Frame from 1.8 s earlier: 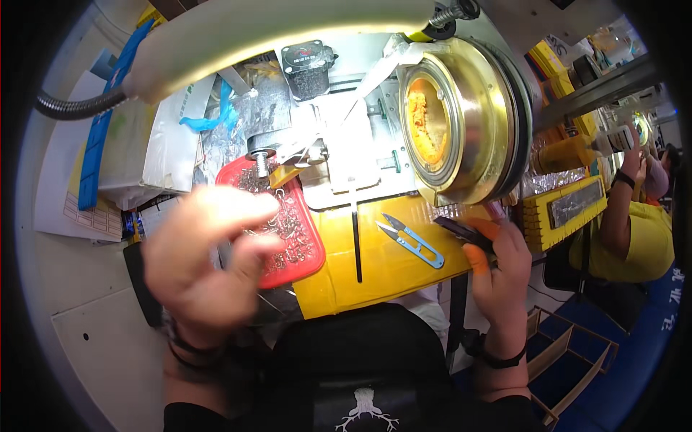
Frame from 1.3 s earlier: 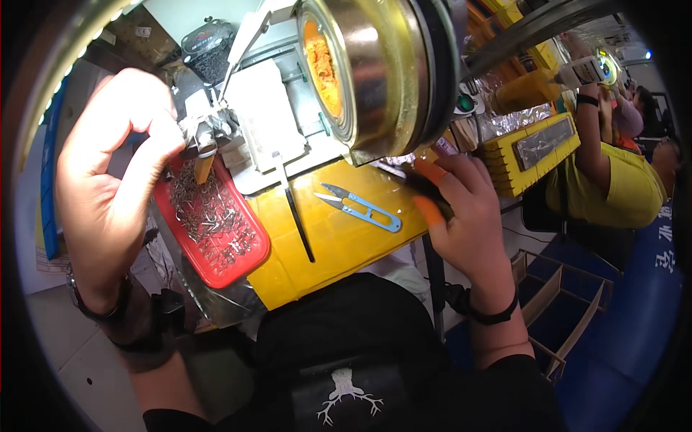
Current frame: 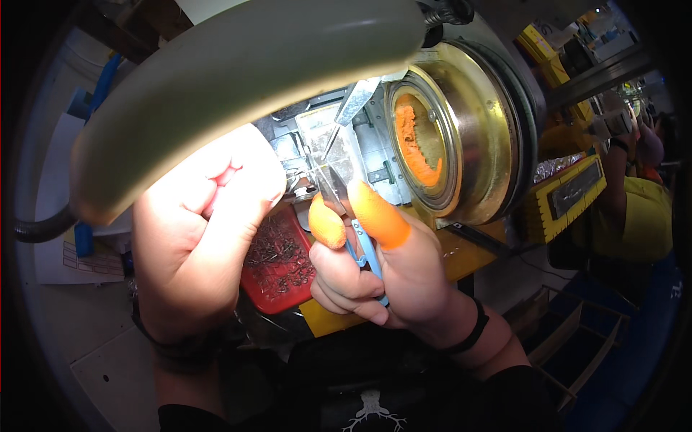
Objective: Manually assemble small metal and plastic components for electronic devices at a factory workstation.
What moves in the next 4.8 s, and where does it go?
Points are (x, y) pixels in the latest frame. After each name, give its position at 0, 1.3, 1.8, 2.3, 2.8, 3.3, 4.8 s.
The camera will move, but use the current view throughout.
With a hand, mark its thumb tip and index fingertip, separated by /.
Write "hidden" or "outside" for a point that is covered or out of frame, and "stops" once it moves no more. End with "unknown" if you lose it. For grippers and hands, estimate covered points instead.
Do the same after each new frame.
blue thread snips: (355, 229) (419, 253) (410, 238) (421, 241) stops
left hand: (265, 182)/(265, 186) (97, 124)/(102, 124) (94, 120)/(94, 119) (83, 153)/(92, 168) (236, 206)/(195, 206) (231, 202)/(240, 154) (333, 253)/(316, 251)
right hand: (360, 176)/(326, 242) (417, 263)/(419, 233) (430, 252)/(420, 230) (310, 341)/(296, 319) (318, 170)/(324, 163) (311, 166)/(305, 170) (488, 285)/(489, 271)

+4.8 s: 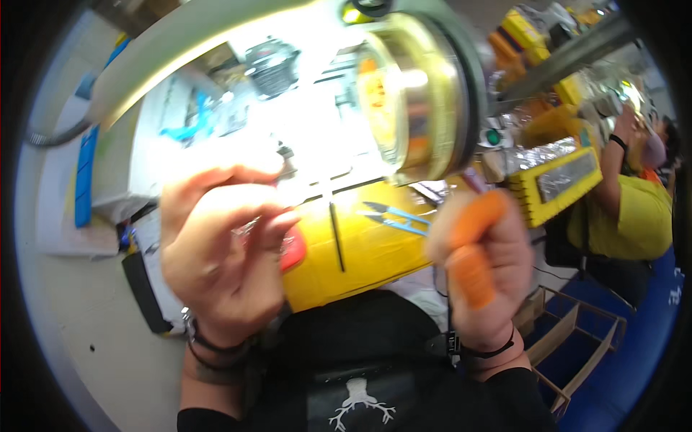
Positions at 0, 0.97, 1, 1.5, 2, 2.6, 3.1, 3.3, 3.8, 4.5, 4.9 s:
black utility knife: (428, 194) (428, 194) (428, 194) (428, 194) (428, 194) (428, 194) (428, 194) (442, 207) (457, 221) (400, 253) (396, 251)
white glue bottle with blue nozzle: (601, 107) (555, 204) (523, 192) (361, 130) (485, 132) (635, 119) (589, 98) stops
left hand: (285, 213)/(268, 211) (283, 195)/(285, 187) (281, 197)/(284, 188) (287, 202)/(287, 182) (292, 202)/(289, 188) (263, 197)/(256, 192) (279, 190)/(270, 181) (271, 200)/(270, 191) (286, 200)/(283, 187) (287, 199)/(289, 184) (293, 196)/(292, 180)
right hand: (446, 247)/(449, 235) (650, 250)/(609, 130) (634, 257)/(567, 119) (567, 236)/(433, 85) (592, 109)/(485, 32) (643, 114)/(639, 112) (481, 235)/(485, 201) (469, 236)/(476, 211) (445, 234)/(445, 204) (378, 281)/(406, 248) (370, 286)/(404, 250)

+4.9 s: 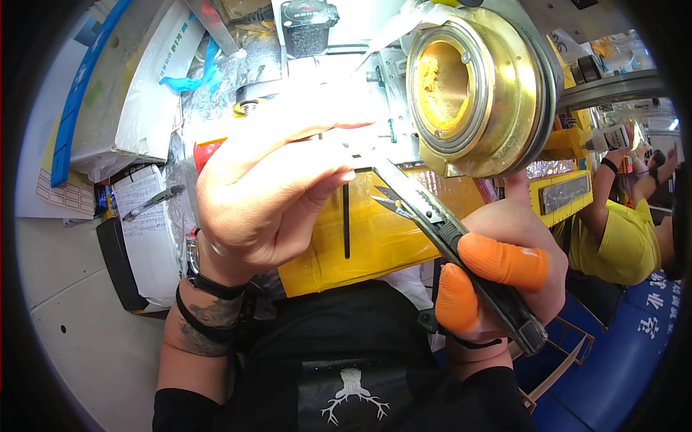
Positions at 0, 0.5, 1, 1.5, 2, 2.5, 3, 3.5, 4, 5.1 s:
black utility knife: (456, 244) (480, 211) (464, 200) stops
left hand: (337, 166)/(349, 147) (339, 173)/(348, 161) (388, 99)/(376, 101) (408, 75)/(415, 70) (369, 81)/(357, 80) (167, 204)/(155, 239) (174, 208)/(176, 230) (174, 220)/(174, 234) (157, 205)/(162, 228) (299, 255)/(263, 269)
right hand: (425, 277)/(461, 244) (496, 220)/(496, 192) (530, 138)/(532, 122) (438, 86)/(424, 73) (446, 92)/(442, 78) unknown

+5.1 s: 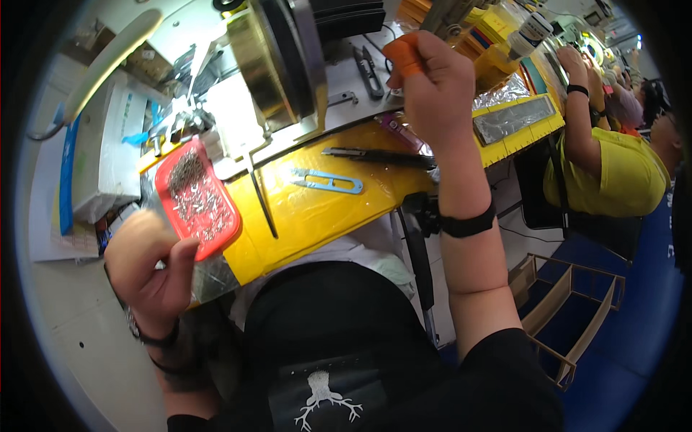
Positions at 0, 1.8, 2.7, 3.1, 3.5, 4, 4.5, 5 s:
left hand: (196, 232)/(179, 248) (171, 190)/(172, 178) (166, 187)/(160, 183) (168, 202)/(173, 202) (125, 135)/(126, 140) (166, 221)/(161, 217) (182, 221)/(180, 218) (176, 222)/(170, 218)
right hand: (399, 52)/(393, 54) (300, 40)/(286, 58) (192, 115)/(198, 113) (206, 300)/(196, 287) (267, 241)/(269, 226) (315, 208)/(321, 201) (283, 221)/(286, 211) (184, 213)/(181, 204)

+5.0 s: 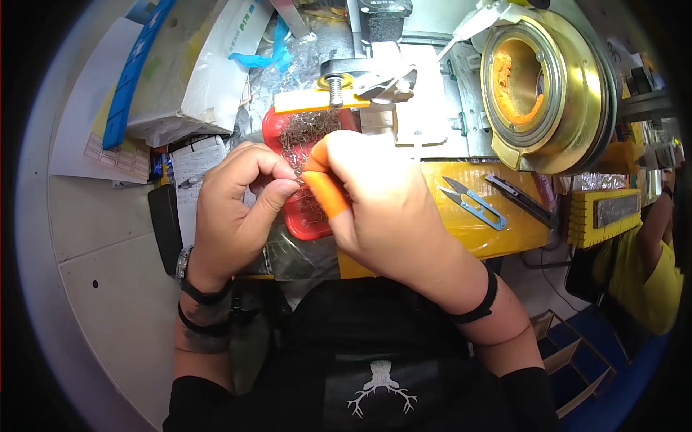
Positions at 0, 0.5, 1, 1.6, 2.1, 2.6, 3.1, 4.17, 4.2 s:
left hand: (294, 184)/(286, 177) (293, 169)/(277, 166) (376, 58)/(376, 42) (354, 94)/(376, 56) (361, 114)/(381, 61) (358, 114)/(387, 61) (365, 113)/(389, 58) (286, 17)/(391, 30) (282, 16)/(395, 34)
right hand: (317, 180)/(321, 170) (321, 179)/(321, 172) (433, 73)/(423, 69) (420, 70)/(409, 71) (422, 71)/(407, 77) (410, 77)/(403, 64) (406, 80)/(404, 66) (542, 219)/(511, 212) (553, 217)/(524, 210)

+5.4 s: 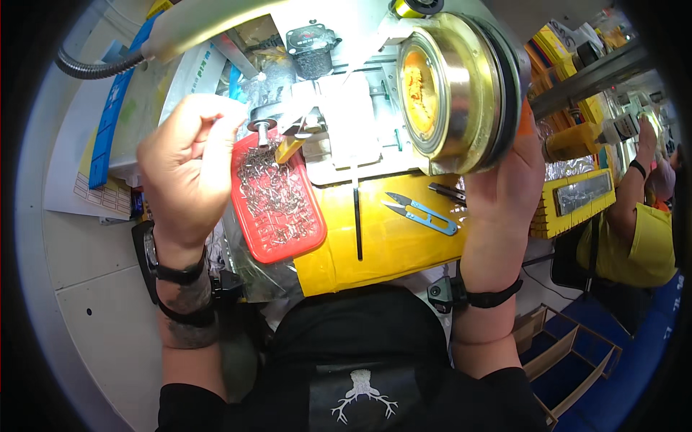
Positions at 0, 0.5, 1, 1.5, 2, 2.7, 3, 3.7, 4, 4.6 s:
thin black-handled tool with pale tip: (357, 215) (357, 215) (357, 215) (357, 215) (357, 215) (357, 215) (362, 214) (373, 212) (368, 191) (402, 220)
left hand: (227, 114)/(227, 111) (264, 139)/(255, 144) (259, 161)/(255, 147) (278, 89)/(282, 93) (326, 198)/(310, 187) (324, 91)/(326, 71) (288, 83)/(292, 72) (321, 234)/(326, 227) (317, 239)/(324, 232) (319, 226)/(315, 222)
right hand: (520, 99)/(502, 77) (512, 91)/(499, 77) (524, 158)/(515, 135) (311, 233)/(314, 217) (334, 126)/(327, 117) (336, 73)/(331, 71) (345, 203)/(356, 194) (365, 221)/(362, 210) (367, 200)/(357, 177) (395, 248)/(383, 233)

